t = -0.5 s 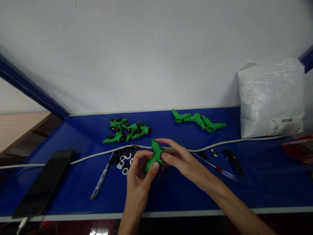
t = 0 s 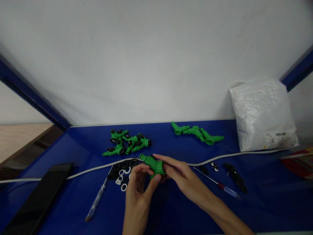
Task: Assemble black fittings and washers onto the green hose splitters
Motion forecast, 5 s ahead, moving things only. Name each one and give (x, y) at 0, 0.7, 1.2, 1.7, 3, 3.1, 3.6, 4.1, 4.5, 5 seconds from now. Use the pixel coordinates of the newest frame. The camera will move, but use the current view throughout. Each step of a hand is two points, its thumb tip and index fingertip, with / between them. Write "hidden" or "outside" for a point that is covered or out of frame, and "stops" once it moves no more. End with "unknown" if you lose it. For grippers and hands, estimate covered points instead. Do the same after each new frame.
green Y-shaped hose splitter with black valves: (155, 165) (156, 172) (154, 207) (140, 211) (158, 193) (157, 194) (157, 193) (158, 190) (159, 193) (159, 193)
black threaded ring fitting: hidden hidden hidden hidden (169, 182) (168, 181) (168, 185) (165, 187) (169, 188) (168, 191)
left hand: (158, 175)/(149, 169) (163, 181)/(155, 167) (165, 213)/(157, 191) (149, 220)/(149, 196) (171, 199)/(166, 182) (170, 198)/(166, 182) (170, 199)/(166, 183) (169, 197)/(166, 182) (171, 198)/(167, 183) (172, 197)/(171, 185)
right hand: (162, 166)/(152, 157) (164, 166)/(160, 164) (152, 162)/(151, 160) (133, 174)/(132, 166) (172, 191)/(168, 182) (169, 193)/(173, 185) (171, 194)/(162, 183) (171, 197)/(163, 179) (176, 195)/(162, 180) (173, 198)/(162, 190)

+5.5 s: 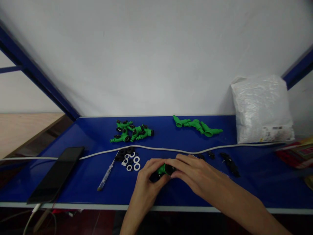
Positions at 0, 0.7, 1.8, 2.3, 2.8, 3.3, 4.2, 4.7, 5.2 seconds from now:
black threaded ring fitting: (169, 169) (168, 169) (175, 166) (174, 164) (172, 171) stops
left hand: (170, 174)/(171, 163) (173, 175)/(173, 163) (178, 182)/(172, 164) (175, 179)/(172, 169) (179, 183)/(174, 173) (177, 184)/(175, 173) (178, 184)/(175, 174) (177, 184)/(175, 174) (177, 186)/(173, 170)
right hand: (175, 174)/(165, 167) (172, 174)/(162, 164) (172, 167)/(173, 166) (167, 164)/(171, 164) (173, 177)/(162, 168) (166, 170)/(170, 168) (169, 176)/(166, 165) (166, 171)/(171, 168) (173, 175)/(164, 169)

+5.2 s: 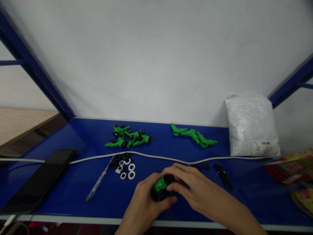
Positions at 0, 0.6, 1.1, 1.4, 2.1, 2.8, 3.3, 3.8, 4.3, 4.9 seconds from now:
green Y-shaped hose splitter with black valves: (159, 186) (159, 185) (158, 187) (160, 187) (159, 186) (155, 170) (148, 174) (121, 191) (105, 202) (156, 171)
black threaded ring fitting: (169, 180) (169, 179) (168, 180) (169, 181) (169, 179) (168, 172) (161, 180) (135, 189) (118, 194) (164, 170)
left hand: (173, 198)/(169, 181) (172, 197)/(172, 183) (173, 198)/(174, 183) (176, 203)/(171, 185) (176, 204)/(170, 182) (160, 179)/(151, 160) (148, 173)/(149, 169) (110, 185)/(120, 181) (97, 189)/(106, 186) (152, 158)/(154, 156)
right hand: (170, 186)/(161, 179) (167, 188)/(163, 172) (163, 182)/(168, 182) (170, 186)/(163, 177) (164, 183)/(166, 179) (164, 176)/(164, 172) (156, 181)/(160, 183) (140, 173)/(144, 184) (119, 171)/(117, 173) (170, 167)/(172, 177)

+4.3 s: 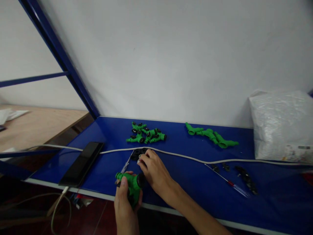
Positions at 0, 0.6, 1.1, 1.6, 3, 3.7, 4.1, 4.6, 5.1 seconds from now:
green Y-shaped hose splitter with black valves: (131, 185) (173, 165) (175, 165) (175, 166) (179, 161) (179, 162) (183, 165) stops
black threaded ring fitting: (141, 180) (181, 164) (183, 167) (182, 168) (188, 167) stops
left hand: (125, 173)/(131, 173) (170, 152)/(170, 152) (173, 153)/(173, 153) (173, 152)/(174, 153) (179, 162)/(169, 152) (179, 163)/(172, 159) (183, 164)/(175, 162) (184, 165)/(184, 160) (182, 166)/(183, 163)
right hand: (140, 162)/(138, 164) (188, 162)/(190, 171) (184, 162)/(187, 169) (185, 166)/(185, 167) (189, 165)/(184, 162) stops

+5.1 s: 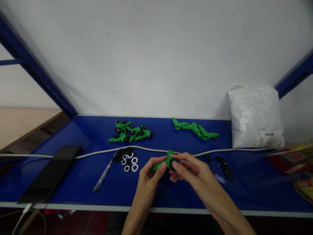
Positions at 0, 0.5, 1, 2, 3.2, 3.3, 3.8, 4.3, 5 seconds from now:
green Y-shaped hose splitter with black valves: (166, 163) (166, 163) (167, 164) (161, 161) (155, 162) (156, 162) (154, 158) (157, 161) (159, 164)
black threaded ring fitting: (173, 164) (173, 165) (173, 167) (168, 168) (164, 168) (164, 168) (162, 162) (164, 162) (166, 166)
left hand: (166, 164)/(167, 160) (165, 165)/(167, 161) (166, 166)/(165, 165) (162, 161)/(163, 154) (156, 161)/(155, 156) (156, 161)/(155, 156) (155, 160)/(151, 154) (155, 158)/(153, 159) (159, 159)/(159, 155)
right hand: (173, 163)/(169, 160) (173, 163)/(170, 161) (172, 165)/(169, 162) (167, 167)/(167, 166) (163, 165)/(161, 164) (163, 166)/(161, 165) (163, 165)/(158, 157) (166, 164)/(161, 154) (165, 164)/(164, 162)

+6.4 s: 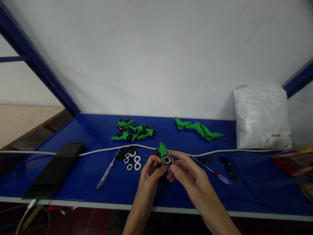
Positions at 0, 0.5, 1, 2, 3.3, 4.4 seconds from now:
green Y-shaped hose splitter with black valves: (164, 155) (167, 159) (167, 159) (176, 151) (152, 134) (152, 134)
black threaded ring fitting: (167, 160) (174, 167) (177, 165) (187, 155) (160, 136) (160, 136)
bare green Y-shaped hose splitter: (181, 124) (181, 124) (181, 124) (181, 124) (178, 151) (167, 163)
left hand: (166, 165)/(161, 163) (166, 161)/(163, 161) (165, 159)/(162, 151) (171, 163)/(173, 156) (168, 163)/(168, 152) (167, 157)/(167, 155)
right hand: (171, 164)/(167, 156) (174, 165)/(174, 168) (179, 164)/(174, 160) (180, 158)/(182, 151) (181, 154)/(179, 141) (215, 156)/(211, 153)

